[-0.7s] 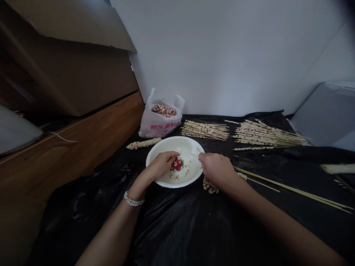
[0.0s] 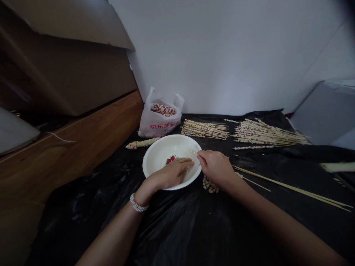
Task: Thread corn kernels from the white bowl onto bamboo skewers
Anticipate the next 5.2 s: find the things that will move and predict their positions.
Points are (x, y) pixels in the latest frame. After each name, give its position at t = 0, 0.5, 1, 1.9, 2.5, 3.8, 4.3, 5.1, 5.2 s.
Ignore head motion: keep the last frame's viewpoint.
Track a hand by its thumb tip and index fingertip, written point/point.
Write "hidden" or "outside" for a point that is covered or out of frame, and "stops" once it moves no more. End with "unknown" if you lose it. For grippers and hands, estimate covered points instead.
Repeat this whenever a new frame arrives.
handful of corn kernels: (177, 177) (179, 177) (182, 176) (178, 177) (181, 176) hidden hidden (164, 163) (164, 161)
left hand: (188, 173)/(198, 166) (182, 167)/(189, 165) (184, 172)/(195, 170) (178, 163)/(182, 165) (182, 169)/(178, 175) (189, 176)/(188, 179) (196, 189)/(182, 190) (167, 148)/(162, 151) (166, 150)/(165, 148)

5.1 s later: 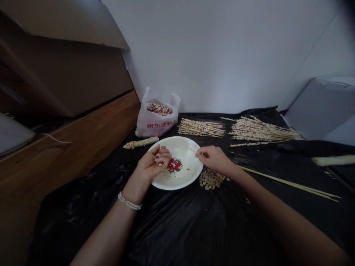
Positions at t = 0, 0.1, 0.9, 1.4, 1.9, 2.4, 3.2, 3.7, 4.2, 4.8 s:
handful of corn kernels: (161, 162) (160, 160) (167, 159) (168, 159) (172, 158) (171, 160) stops
left hand: (163, 147)/(158, 150) (162, 149)/(162, 147) (172, 155)/(176, 146) (172, 151)/(176, 146) (177, 161)/(182, 147) (175, 154)/(177, 148) stops
right hand: (198, 156)/(196, 160) (198, 156)/(196, 160) (193, 155)/(190, 157) (192, 156)/(189, 161) (197, 159)/(199, 167) (197, 157)/(197, 164) (196, 156)/(195, 163) (196, 157)/(197, 165) stops

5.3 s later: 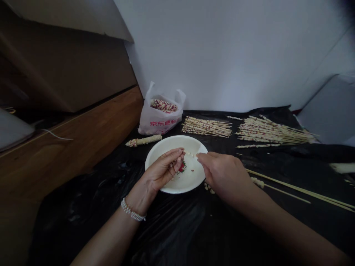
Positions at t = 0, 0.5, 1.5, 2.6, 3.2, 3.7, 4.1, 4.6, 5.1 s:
bamboo skewer with threaded kernels: (195, 156) (195, 153) (195, 162) (197, 162) (196, 163) (196, 165) (195, 166) (194, 167) (195, 164)
left hand: (180, 154)/(182, 150) (178, 151)/(184, 148) (170, 144)/(187, 146) (183, 160)/(188, 148) (185, 161)/(188, 148) (185, 160)/(188, 150) (185, 160)/(188, 149) (184, 160)/(188, 149) (182, 170)/(187, 149)
right hand: (206, 165)/(202, 168) (203, 162)/(200, 164) (204, 167)/(203, 173) (206, 167)/(205, 173) (206, 168)/(206, 174) (207, 169)/(206, 176) (206, 169)/(206, 176) (207, 174)/(204, 177) (208, 173)/(205, 175)

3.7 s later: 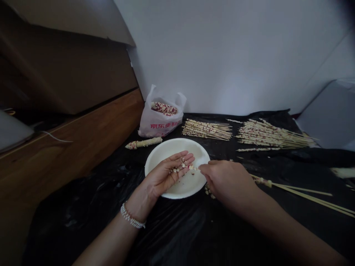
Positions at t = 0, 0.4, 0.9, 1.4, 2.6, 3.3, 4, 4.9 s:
bamboo skewer with threaded kernels: (197, 168) (196, 169) (195, 170) (196, 167) (198, 161) (198, 160) (197, 160) (195, 160)
left hand: (185, 164)/(189, 153) (186, 163)/(189, 152) (185, 164)/(188, 152) (183, 174)/(188, 152) (182, 160)/(184, 151) stops
right hand: (208, 173)/(207, 180) (207, 173)/(207, 180) (208, 178)/(206, 181) (210, 177)/(206, 179) (209, 169)/(207, 173) (209, 168)/(207, 172) (208, 169)/(206, 172) (205, 173)/(201, 172)

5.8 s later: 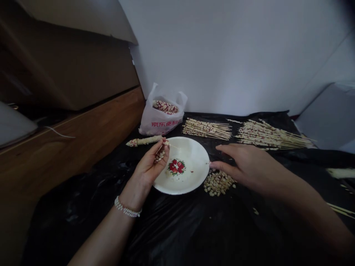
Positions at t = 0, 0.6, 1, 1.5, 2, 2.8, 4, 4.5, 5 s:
bamboo skewer with threaded kernels: (210, 154) (216, 157) (218, 157) (207, 160) (198, 161) (207, 156) (197, 153) (200, 153) (193, 151)
handful of corn kernels: (160, 154) (162, 156) (164, 157) (167, 158) (176, 165) (175, 165) (183, 173) (183, 173) (169, 163)
left hand: (162, 142)/(162, 138) (163, 145)/(165, 141) (166, 145)/(167, 141) (170, 148)/(170, 142) (181, 153)/(182, 150) (179, 152)/(181, 147) (189, 159)/(196, 155) (190, 161)/(189, 156) (172, 149)/(173, 142)
right hand: (212, 163)/(219, 156) (222, 163)/(234, 175) (224, 161)/(234, 174) (211, 164)/(218, 177) (203, 165)/(206, 174) (215, 160)/(212, 149) (201, 159)/(200, 163) (196, 159)/(202, 164) (205, 160)/(195, 156)

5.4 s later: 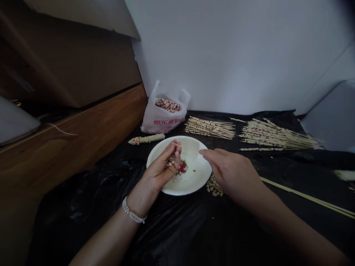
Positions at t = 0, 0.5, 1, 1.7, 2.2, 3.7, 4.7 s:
right hand: (209, 161)/(199, 156) (210, 162)/(200, 157) (212, 163)/(201, 158) (208, 168)/(203, 163) (211, 164)/(202, 157) (210, 165)/(202, 161) (211, 165)/(203, 161)

